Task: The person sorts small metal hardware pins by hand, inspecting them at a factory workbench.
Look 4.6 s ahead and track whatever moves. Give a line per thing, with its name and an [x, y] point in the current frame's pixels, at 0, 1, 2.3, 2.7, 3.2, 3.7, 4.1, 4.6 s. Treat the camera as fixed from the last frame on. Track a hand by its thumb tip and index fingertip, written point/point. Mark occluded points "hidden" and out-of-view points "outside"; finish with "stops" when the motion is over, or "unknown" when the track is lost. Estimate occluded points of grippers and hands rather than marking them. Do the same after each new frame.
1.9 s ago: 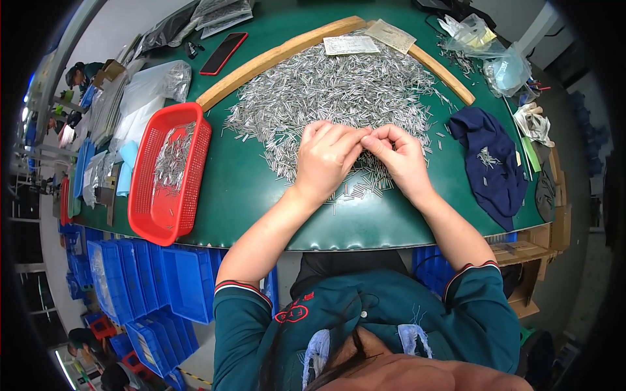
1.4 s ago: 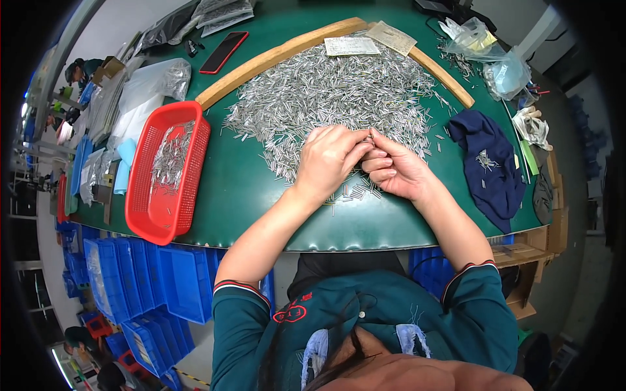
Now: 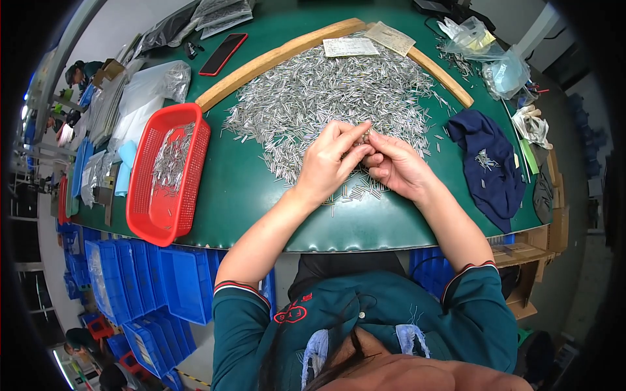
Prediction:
bunch of small silver metal pins: [367, 139] [390, 133] [392, 134] [373, 138] [350, 150] [349, 151] [360, 148] [363, 149]
left hand: [364, 149]/[369, 122] [336, 138]/[338, 132] [350, 182]/[351, 181] [343, 161]/[344, 155] [345, 156]/[344, 150] [347, 154]/[345, 148] [356, 152]/[355, 142] [362, 160]/[359, 140]
right hand: [372, 133]/[365, 141] [398, 114]/[387, 122] [388, 112]/[373, 112] [368, 130]/[361, 134] [356, 150]/[352, 152] [354, 150]/[353, 157] [363, 137]/[357, 150] [365, 141]/[359, 150]

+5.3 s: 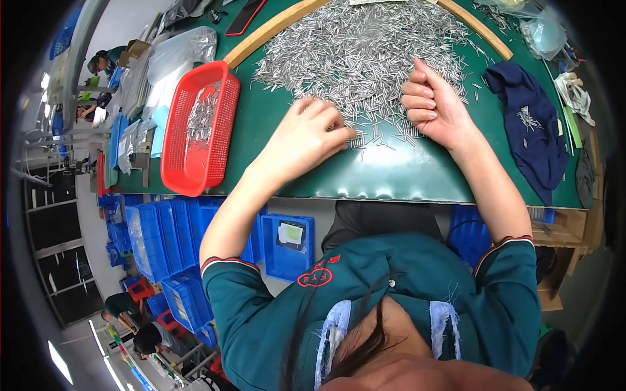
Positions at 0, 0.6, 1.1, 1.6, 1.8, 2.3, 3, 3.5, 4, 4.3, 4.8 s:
bunch of small silver metal pins: [419, 86] [419, 86] [375, 99] [379, 91] [374, 89] [376, 99] [391, 99] [409, 98] [415, 100] [416, 105] [368, 94]
left hand: [342, 144]/[353, 131] [361, 127]/[360, 123] [372, 105]/[371, 97] [372, 97]/[367, 89] [371, 95]/[364, 88] [370, 103]/[381, 68] [385, 108]/[385, 72] [361, 98]/[360, 82] [344, 141]/[344, 129] [343, 127]/[339, 123] [359, 103]/[356, 97]
right hand: [418, 60]/[423, 79] [415, 61]/[417, 81] [384, 95]/[381, 98] [388, 90]/[378, 94] [386, 94]/[376, 96] [381, 102]/[379, 102] [391, 86]/[384, 96] [405, 79]/[411, 93] [404, 77]/[407, 93] [402, 72]/[403, 95] [385, 91]/[376, 98]

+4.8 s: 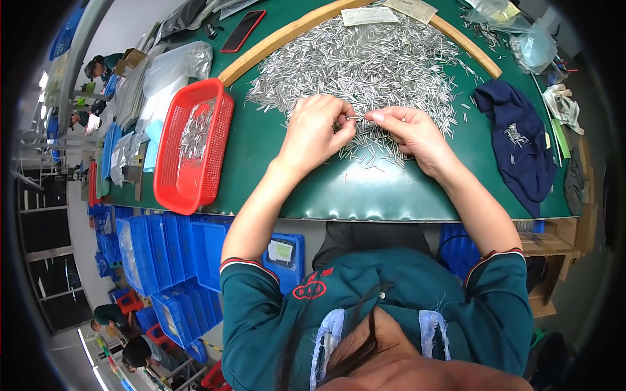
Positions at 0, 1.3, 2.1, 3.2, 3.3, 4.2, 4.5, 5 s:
bunch of small silver metal pins: [359, 117] [372, 118] [380, 125] [398, 112] [397, 111] [381, 104] [381, 102] [384, 109]
left hand: [350, 126]/[347, 120] [363, 122]/[364, 113] [367, 128]/[366, 111] [354, 97]/[350, 92] [356, 98]/[352, 93] [377, 112]/[381, 95] [375, 109]/[379, 94] [381, 117]/[384, 100]
right hand: [376, 114]/[367, 121] [372, 127]/[373, 122] [387, 96]/[382, 122] [399, 91]/[385, 103] [397, 93]/[383, 104] [390, 99]/[381, 104] [390, 101]/[380, 103] [389, 102]/[385, 111]

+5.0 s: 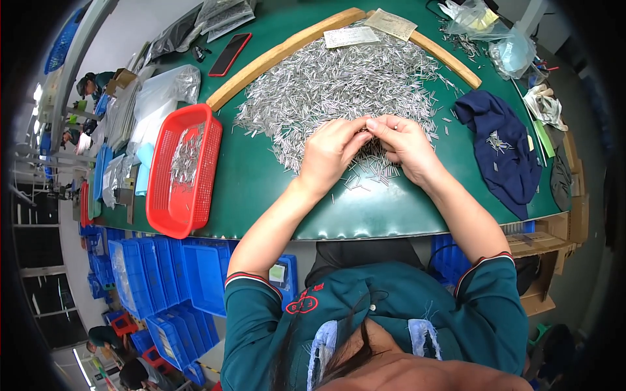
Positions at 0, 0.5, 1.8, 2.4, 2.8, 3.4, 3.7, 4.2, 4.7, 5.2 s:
bunch of small silver metal pins: [368, 129] [375, 126] [376, 126] [408, 123] [406, 124] [359, 119] [360, 123] [362, 121] [361, 121] [369, 128]
left hand: [365, 137]/[367, 120] [363, 134]/[362, 108] [368, 135]/[356, 89] [358, 151]/[332, 112] [353, 133]/[347, 123] [355, 128]/[352, 117] [357, 128]/[360, 117] [360, 129]/[362, 115] [358, 129]/[360, 113] [370, 136]/[369, 119]
right hand: [372, 122]/[369, 131] [379, 118]/[374, 127] [380, 118]/[373, 124] [405, 94]/[406, 117] [400, 97]/[403, 119] [371, 122]/[363, 122] [370, 128]/[364, 124] [371, 130]/[367, 122] [369, 133]/[368, 124] [371, 121]/[368, 127]

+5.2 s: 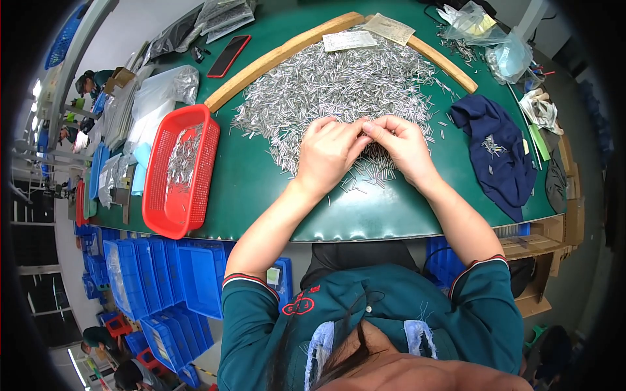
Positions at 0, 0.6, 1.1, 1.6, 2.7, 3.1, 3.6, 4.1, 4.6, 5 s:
bunch of small silver metal pins: [365, 131] [367, 133] [385, 147] [410, 124] [352, 123] [355, 122] [357, 124] [357, 129] [367, 133] [366, 133]
left hand: [365, 140]/[364, 122] [369, 143]/[361, 129] [371, 148]/[366, 126] [336, 167]/[325, 112] [348, 128]/[351, 119] [353, 130]/[358, 117] [355, 129]/[360, 116] [356, 134]/[361, 115] [369, 144]/[364, 122] [370, 145]/[362, 123]
right hand: [366, 124]/[364, 131] [371, 122]/[369, 135] [372, 121]/[368, 133] [408, 94]/[412, 118] [367, 124]/[359, 129] [366, 127]/[359, 125] [366, 130]/[362, 124] [362, 133]/[361, 129] [370, 120]/[365, 132] unknown

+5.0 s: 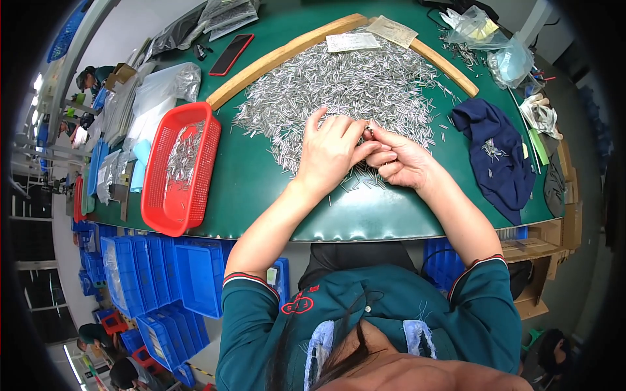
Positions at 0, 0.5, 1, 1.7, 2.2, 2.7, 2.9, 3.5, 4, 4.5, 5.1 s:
bunch of small silver metal pins: [369, 134] [386, 147] [419, 119] [396, 122] [363, 120] [364, 123] [364, 124] [370, 129] [373, 133] [374, 134] [392, 143]
left hand: [372, 146]/[365, 124] [379, 151]/[372, 127] [351, 153]/[332, 105] [348, 122]/[347, 116] [359, 127]/[361, 118] [360, 127]/[366, 113] [359, 127]/[366, 111] [367, 137]/[371, 118] [352, 136]/[364, 123] [351, 137]/[366, 124] [361, 135]/[369, 111]

